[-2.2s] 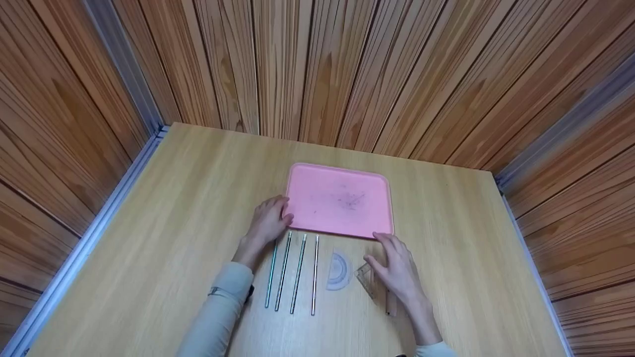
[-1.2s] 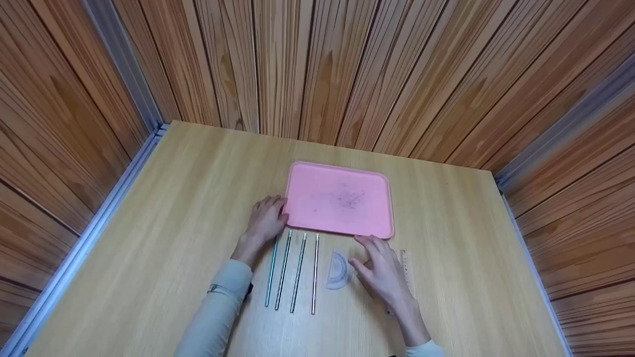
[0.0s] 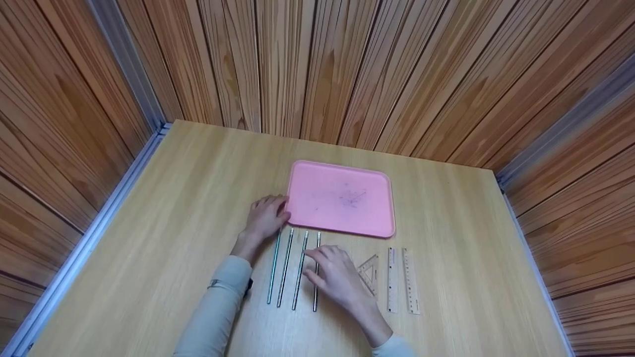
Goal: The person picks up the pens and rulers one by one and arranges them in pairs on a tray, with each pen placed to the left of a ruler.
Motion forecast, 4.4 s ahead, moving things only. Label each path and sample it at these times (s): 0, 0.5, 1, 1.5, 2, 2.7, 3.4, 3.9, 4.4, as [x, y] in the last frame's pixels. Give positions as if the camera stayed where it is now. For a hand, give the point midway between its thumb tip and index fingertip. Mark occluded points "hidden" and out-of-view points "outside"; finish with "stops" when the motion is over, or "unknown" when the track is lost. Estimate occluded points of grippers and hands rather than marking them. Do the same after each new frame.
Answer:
teal pencil: [274, 266] [274, 266] [274, 266] [274, 266] [278, 268] [280, 270] [281, 273] [287, 267] [296, 253]
right hand: [309, 262] [291, 270] [277, 278] [273, 274] [275, 275] [277, 277] [279, 278] [287, 270] [295, 257]

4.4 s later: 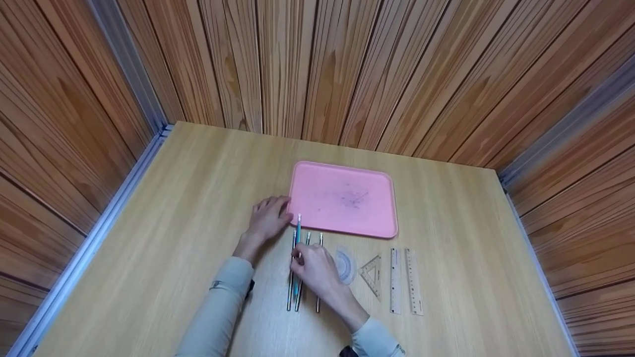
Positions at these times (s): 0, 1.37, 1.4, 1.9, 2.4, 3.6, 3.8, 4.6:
teal pencil: [299, 254] [313, 235] [314, 235] [318, 225] [317, 210] [305, 205] [306, 204] [303, 198]
right hand: [298, 258] [313, 239] [314, 239] [319, 229] [318, 215] [307, 208] [306, 207] [304, 202]

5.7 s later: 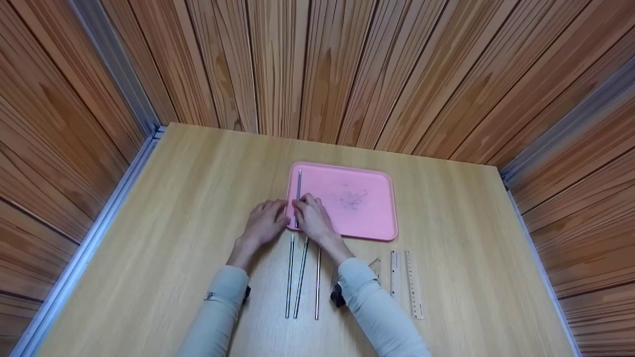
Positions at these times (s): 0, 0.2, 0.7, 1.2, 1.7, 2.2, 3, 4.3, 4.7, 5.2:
right hand: [297, 205] [297, 206] [302, 207] [312, 216] [324, 234] [333, 249] [339, 270] [336, 273] [335, 273] [327, 275]

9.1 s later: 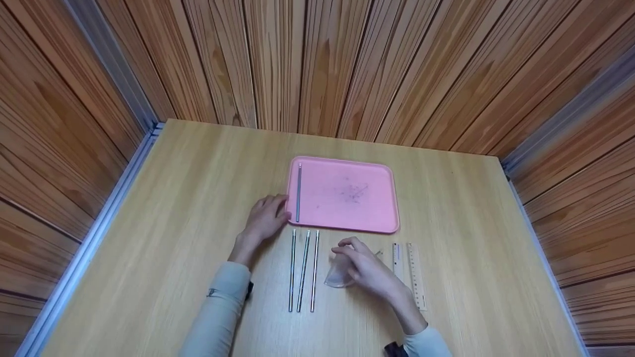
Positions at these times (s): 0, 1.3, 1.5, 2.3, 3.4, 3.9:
clear semicircular protractor: [339, 271] [342, 263] [342, 262] [342, 251] [343, 240] [335, 233]
right hand: [346, 259] [350, 247] [351, 248] [354, 234] [354, 229] [346, 222]

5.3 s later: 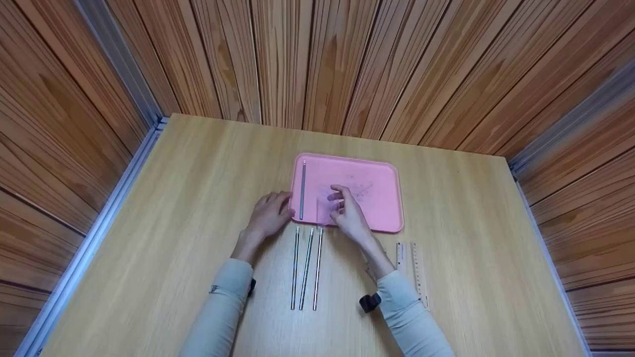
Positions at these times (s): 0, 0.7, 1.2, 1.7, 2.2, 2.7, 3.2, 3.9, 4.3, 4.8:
clear semicircular protractor: [327, 209] [322, 200] [321, 199] [319, 196] stops
right hand: [336, 201] [332, 193] [329, 191] [328, 191] [326, 191] [326, 189] [320, 199] [314, 216] [306, 228] [299, 241]

